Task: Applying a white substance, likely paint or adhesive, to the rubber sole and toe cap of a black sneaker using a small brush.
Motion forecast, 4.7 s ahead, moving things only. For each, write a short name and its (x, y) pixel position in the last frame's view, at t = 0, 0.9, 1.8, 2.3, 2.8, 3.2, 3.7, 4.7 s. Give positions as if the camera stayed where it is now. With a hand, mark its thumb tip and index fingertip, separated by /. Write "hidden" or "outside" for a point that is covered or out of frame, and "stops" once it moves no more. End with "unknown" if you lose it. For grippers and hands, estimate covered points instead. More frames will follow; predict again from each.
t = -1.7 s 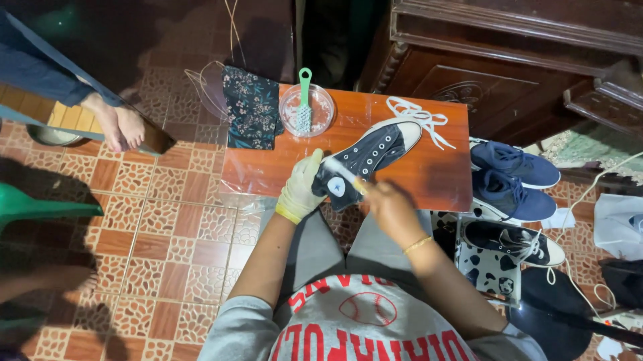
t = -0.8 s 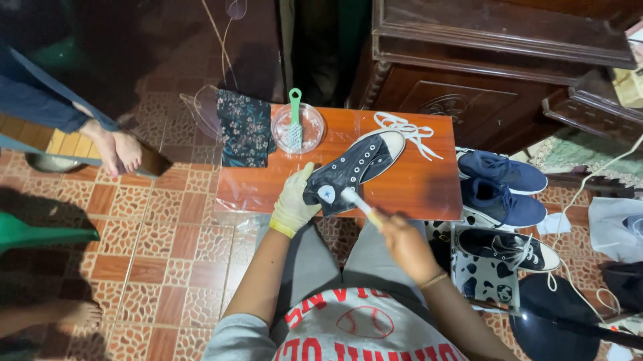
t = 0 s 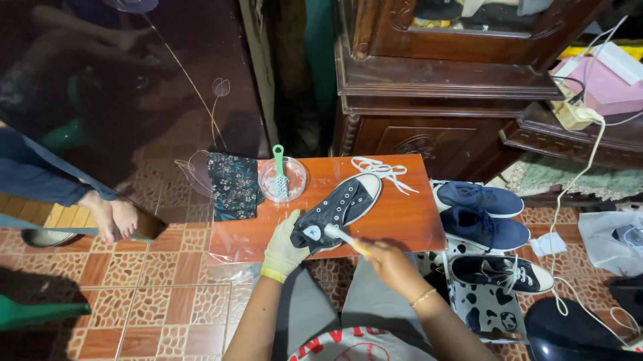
yellow and white toothbrush: (354, 243) (346, 244) (340, 249) (350, 235) (344, 237) (343, 222) (344, 218) (359, 206)
right hand: (366, 259)/(353, 244) (360, 257)/(347, 244) (351, 265)/(342, 253) (362, 252)/(353, 240) (358, 250)/(349, 238) (360, 239)/(351, 230) (356, 234)/(351, 228) (372, 220)/(364, 211)

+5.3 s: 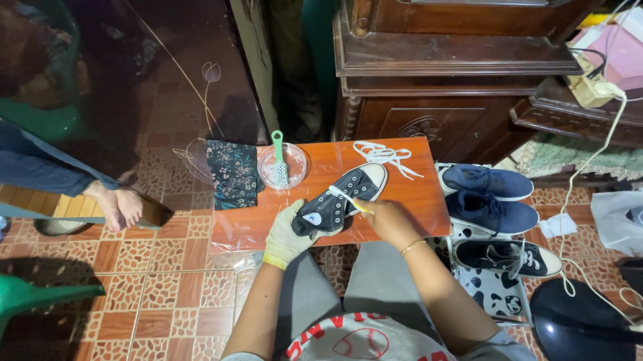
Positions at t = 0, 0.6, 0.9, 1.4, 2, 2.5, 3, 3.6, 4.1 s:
yellow and white toothbrush: (355, 202) (361, 199) (327, 179) (318, 163) (324, 172) (322, 173) (321, 169) (341, 210) (349, 226)
right hand: (366, 216)/(359, 209) (371, 213)/(361, 199) (344, 193)/(338, 179) (331, 173)/(327, 168) (336, 180)/(333, 175) (333, 181)/(333, 177) (332, 179)/(331, 174) (359, 227)/(350, 221) (367, 240)/(352, 229)

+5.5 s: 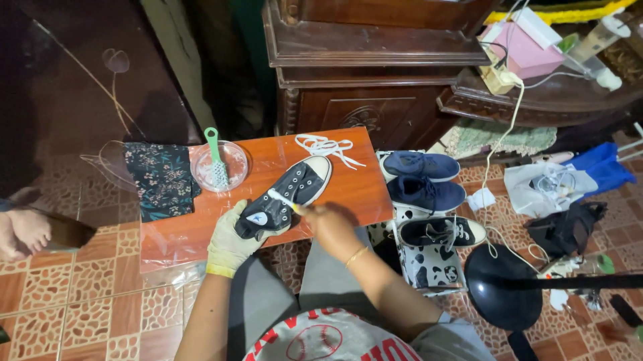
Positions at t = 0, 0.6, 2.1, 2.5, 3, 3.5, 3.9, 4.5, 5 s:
black unlaced sneaker with white toe cap: (285, 197) (289, 195) (286, 198) (284, 199) (282, 200) (288, 198) (277, 208) (280, 202) (278, 199)
yellow and white toothbrush: (293, 206) (337, 170) (335, 203) (332, 205) (323, 208) (311, 233) (310, 222) (301, 215) (283, 183)
left hand: (271, 236)/(249, 200) (274, 233)/(251, 195) (267, 236)/(244, 199) (263, 234)/(242, 200) (267, 238)/(245, 201) (273, 224)/(268, 222) (242, 210)/(238, 216) (243, 199)/(241, 202) (246, 193)/(244, 196)
right hand: (309, 220)/(304, 215) (350, 189)/(347, 171) (346, 221)/(339, 204) (345, 222)/(337, 205) (336, 225)/(327, 211) (322, 247)/(310, 233) (322, 237)/(312, 222) (318, 231)/(305, 218) (299, 196)/(292, 183)

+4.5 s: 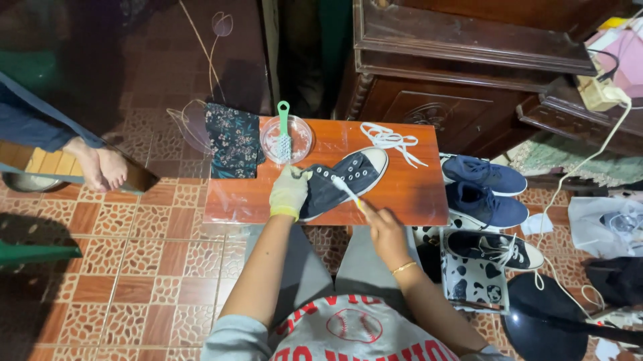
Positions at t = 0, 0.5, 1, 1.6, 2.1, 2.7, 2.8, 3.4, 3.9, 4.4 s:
yellow and white toothbrush: (357, 201) (346, 166) (334, 140) (349, 198) (344, 214) (338, 220) (338, 210) (325, 196) (346, 180) (365, 191)
left hand: (305, 174)/(302, 177) (310, 169)/(307, 172) (307, 169)/(305, 172) (309, 170)/(306, 165) (307, 175)/(304, 166) (305, 175)/(304, 167) (304, 176)/(303, 168) (300, 176)/(301, 169) (315, 184)/(305, 167) (313, 183)/(302, 165)
right hand: (371, 219)/(362, 203) (360, 181)/(355, 167) (345, 150)/(338, 141) (368, 211)/(355, 203) (357, 226)/(352, 220) (354, 231)/(342, 222) (357, 222)/(345, 211) (338, 213)/(329, 199) (357, 199)/(350, 180) (373, 208)/(367, 191)

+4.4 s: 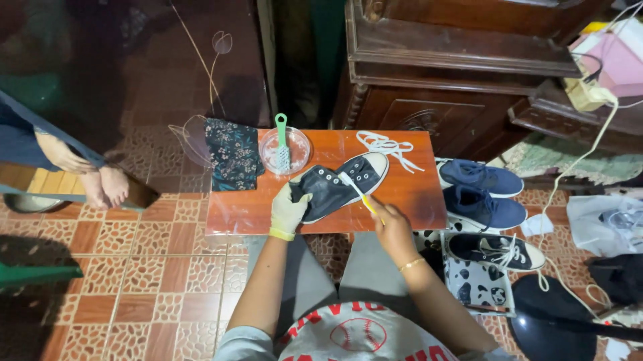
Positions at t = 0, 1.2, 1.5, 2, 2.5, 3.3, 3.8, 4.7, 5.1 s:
yellow and white toothbrush: (363, 198) (381, 182) (388, 176) (387, 178) (396, 177) (396, 191) (396, 196) (389, 166) (385, 166)
right hand: (371, 214)/(365, 197) (392, 200)/(386, 181) (398, 194)/(394, 175) (397, 195)/(391, 178) (404, 193)/(403, 183) (400, 206)/(398, 189) (398, 213)/(396, 194) (399, 181)/(393, 166) (396, 179)/(389, 166)

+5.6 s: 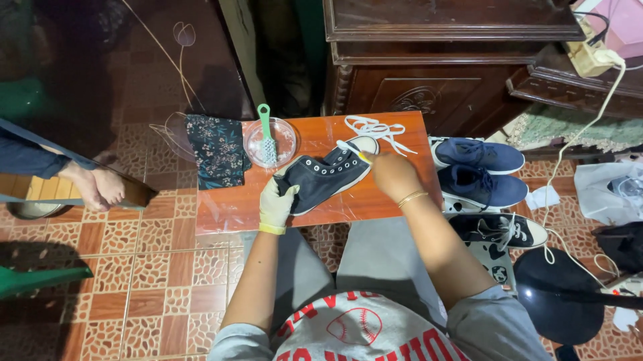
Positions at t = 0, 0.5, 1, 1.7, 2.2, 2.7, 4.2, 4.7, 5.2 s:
black unlaced sneaker with white toe cap: (327, 175) (328, 178) (336, 180) (335, 186) (332, 185) (331, 185) (335, 179) stops
yellow and white toothbrush: (361, 154) (357, 175) (357, 188) (362, 190) (356, 184) (373, 169) (365, 197) (356, 209) (381, 173)
left hand: (297, 182)/(291, 176) (298, 183)/(290, 174) (300, 184)/(301, 178) (339, 193)/(332, 168) (336, 192)/(330, 177) (342, 192)/(330, 175) (340, 173)/(333, 174) stops
right hand: (378, 168)/(367, 158) (369, 191)/(359, 177) (360, 215)/(362, 185) (372, 209)/(365, 188) (373, 204)/(364, 190) (387, 186)/(380, 170) (377, 220)/(368, 200) (366, 227)/(364, 215) (390, 188)/(383, 171)

